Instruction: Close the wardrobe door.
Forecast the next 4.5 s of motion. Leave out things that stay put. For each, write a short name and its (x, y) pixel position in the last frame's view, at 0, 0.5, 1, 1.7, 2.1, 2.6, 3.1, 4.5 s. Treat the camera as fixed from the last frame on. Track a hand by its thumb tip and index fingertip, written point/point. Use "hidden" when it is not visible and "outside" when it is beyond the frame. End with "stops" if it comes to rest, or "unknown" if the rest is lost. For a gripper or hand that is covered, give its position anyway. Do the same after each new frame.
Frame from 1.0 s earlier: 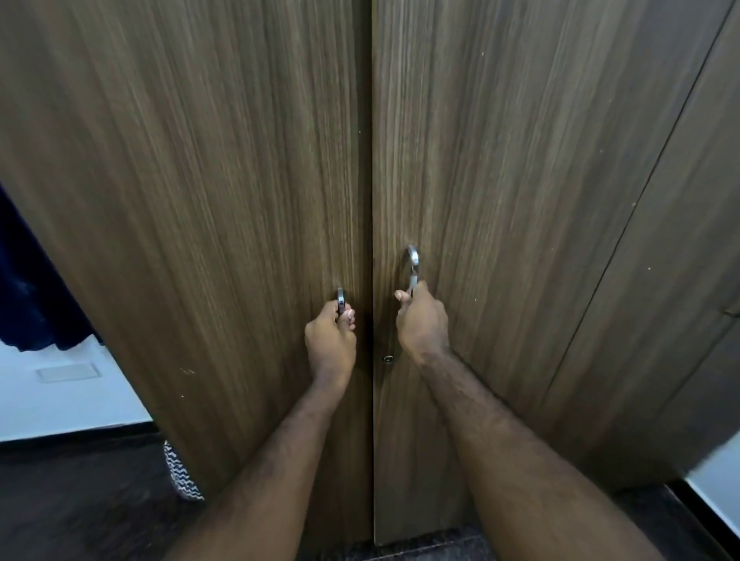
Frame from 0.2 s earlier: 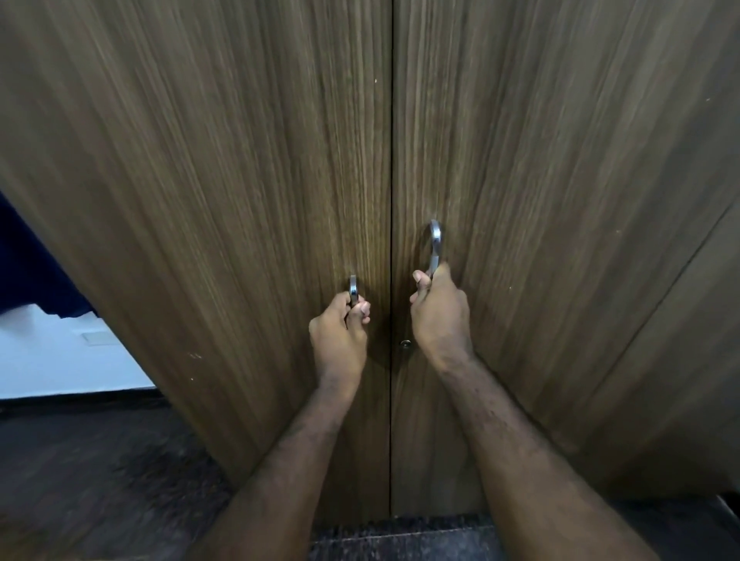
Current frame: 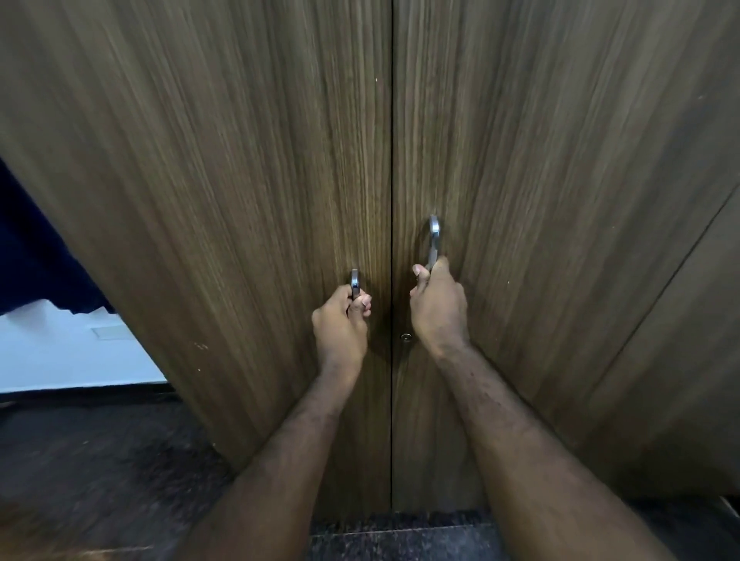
brown wooden wardrobe door: (252, 231) (200, 294) (200, 294) hidden hidden hidden hidden hidden
brown wooden wardrobe door with keyhole: (526, 231) (538, 241) (536, 253) (536, 253) hidden hidden hidden hidden
left hand: (361, 295)/(366, 302) (395, 310)/(361, 266) (572, 447)/(589, 375) unknown
right hand: (424, 267)/(425, 276) (413, 293)/(431, 287) (567, 433)/(582, 391) unknown

